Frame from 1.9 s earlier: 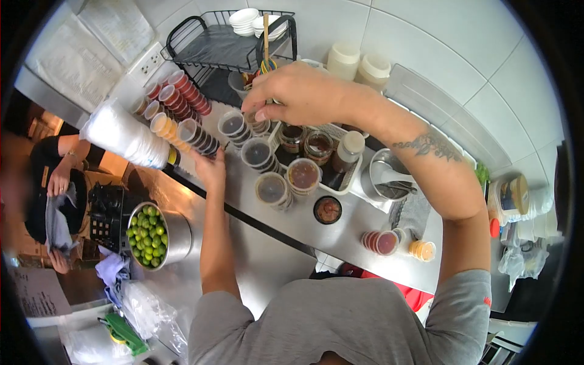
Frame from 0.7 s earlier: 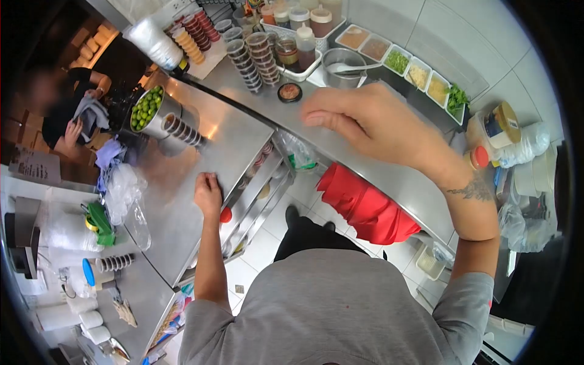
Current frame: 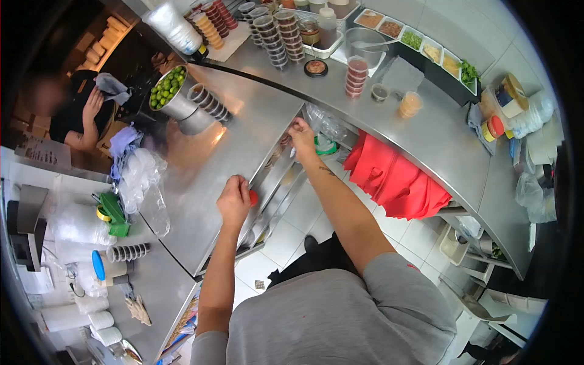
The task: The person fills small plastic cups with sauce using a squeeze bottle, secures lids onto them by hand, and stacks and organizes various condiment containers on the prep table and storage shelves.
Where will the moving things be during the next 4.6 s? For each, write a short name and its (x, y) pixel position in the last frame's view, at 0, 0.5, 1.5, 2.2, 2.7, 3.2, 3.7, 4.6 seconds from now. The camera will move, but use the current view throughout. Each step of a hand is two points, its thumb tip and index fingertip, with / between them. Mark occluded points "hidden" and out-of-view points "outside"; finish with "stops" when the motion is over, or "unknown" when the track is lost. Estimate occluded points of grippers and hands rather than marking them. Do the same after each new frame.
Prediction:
left hand: (245, 181)/(242, 182) (247, 181)/(243, 182) (257, 185)/(245, 182) stops
right hand: (285, 128)/(286, 119) (279, 128)/(278, 122) (268, 139)/(274, 126) (268, 147)/(273, 131) (270, 141)/(275, 127) (272, 133)/(280, 116) (271, 139)/(278, 117) (311, 149)/(310, 133)

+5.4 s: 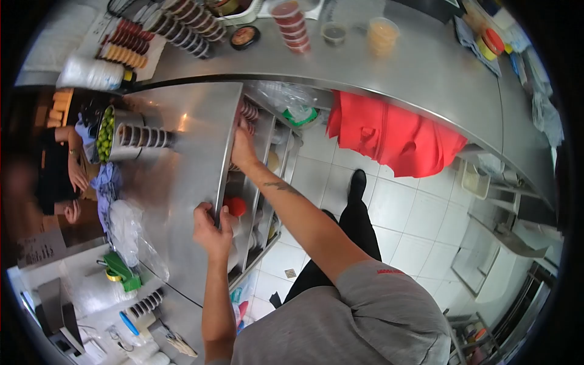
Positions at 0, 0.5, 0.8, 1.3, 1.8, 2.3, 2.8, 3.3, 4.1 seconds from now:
orange-red sauce cup: hidden hidden hidden (230, 157) (293, 179) (355, 197) (362, 200) (358, 201) (357, 199)
left hand: (225, 207)/(210, 208) (225, 208)/(211, 208) (225, 207)/(211, 208) (225, 207)/(210, 208) (219, 208)/(217, 209) (234, 123)/(237, 125) (224, 127)/(234, 128) (235, 130)/(228, 129) (246, 139)/(240, 129)
right hand: (222, 132)/(222, 120) (225, 137)/(231, 117) (221, 145)/(231, 124) (224, 168)/(229, 144) (289, 190)/(295, 169) (354, 203)/(355, 190) (360, 209)/(362, 188) (356, 212)/(357, 192) (356, 212)/(354, 187)

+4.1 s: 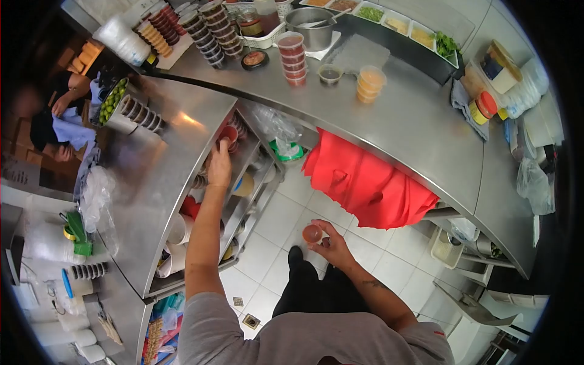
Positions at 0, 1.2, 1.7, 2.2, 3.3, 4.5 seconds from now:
orange-red sauce cup: (312, 235) (311, 202) (325, 228) (327, 229) (406, 161) (148, 2)
red sauce cup: (227, 137) (300, 196) (300, 196) hidden (192, 67) outside
left hand: (227, 152)/(225, 141) (224, 140)/(219, 138) (226, 139)/(216, 133) (298, 207)/(299, 199) (176, 56)/(179, 58) outside
right hand: (309, 247)/(313, 223) (305, 210)/(312, 196) (320, 235)/(328, 221) (323, 236)/(329, 224) (401, 188)/(417, 130) (150, 8)/(153, 1)

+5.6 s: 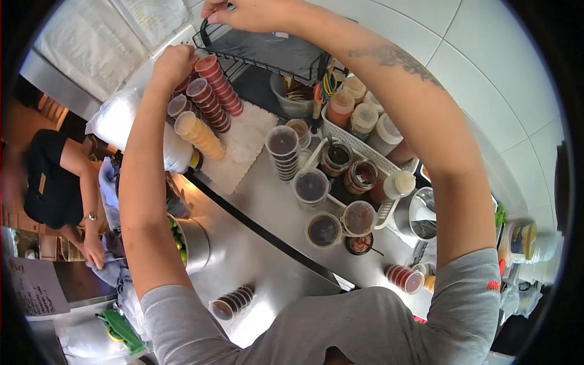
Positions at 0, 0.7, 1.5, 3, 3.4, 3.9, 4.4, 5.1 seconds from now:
short stack of dark sauce cups: hidden hidden hidden outside outside outside (222, 343) (196, 323)
single dark sauce cup: hidden hidden hidden outside outside outside outside (272, 339)
left hand: (190, 60)/(190, 57) (181, 48)/(184, 43) outside outside outside (242, 364)/(225, 361) (236, 339)/(212, 336) (253, 305)/(227, 292)
right hand: (215, 16)/(212, 14) (489, 177)/(486, 150) outside outside outside outside outside/(264, 361) (241, 323)/(221, 322)

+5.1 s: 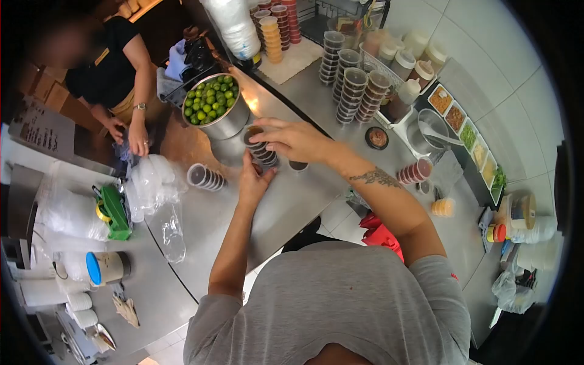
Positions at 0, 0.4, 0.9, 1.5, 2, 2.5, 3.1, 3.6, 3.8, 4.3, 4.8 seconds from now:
stack of dark sauce cups: (261, 149) (236, 142) (177, 167) (300, 145) (298, 145) (302, 42) (305, 22) (304, 19) stops
left hand: (273, 171)/(253, 152) (255, 164)/(239, 157) (207, 179)/(184, 175) (308, 168)/(289, 148) (309, 165)/(286, 150) (309, 71)/(292, 59) (311, 47)/(297, 43) (311, 44)/(297, 40) (311, 43)/(296, 40) (312, 41)/(297, 37) (312, 37)/(297, 35)
right hand: (270, 146)/(253, 136) (242, 136)/(226, 131) (170, 161)/(158, 164) (311, 140)/(300, 129) (316, 138)/(299, 135) (316, 20)/(306, 21) (315, 8)/(306, 6) (315, 9)/(303, 5) (311, 9)/(301, 6) (313, 9)/(301, 3) (304, 8)/(299, 4)

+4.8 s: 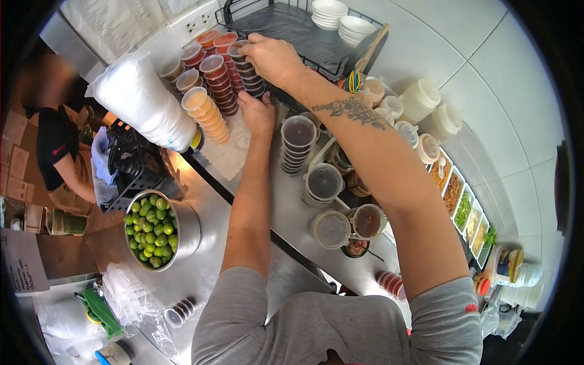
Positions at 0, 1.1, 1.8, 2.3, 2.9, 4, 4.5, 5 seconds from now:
stack of dark sauce cups: (322, 185) (322, 185) (322, 185) (322, 199) (254, 165) (269, 88) (270, 95) (273, 95)
left hand: (268, 93)/(246, 93) (284, 180)/(279, 161) (321, 244)/(308, 222) (299, 224)/(289, 198) (271, 184)/(254, 173) (283, 113)/(262, 104) (265, 163)/(262, 146) (295, 174)/(277, 163)
right hand: (249, 59)/(242, 53) (315, 137)/(302, 132) (363, 203)/(348, 201) (337, 186)/(328, 179) (259, 156)/(251, 148) (264, 73)/(265, 68) (270, 71)/(265, 63) (307, 136)/(302, 131)

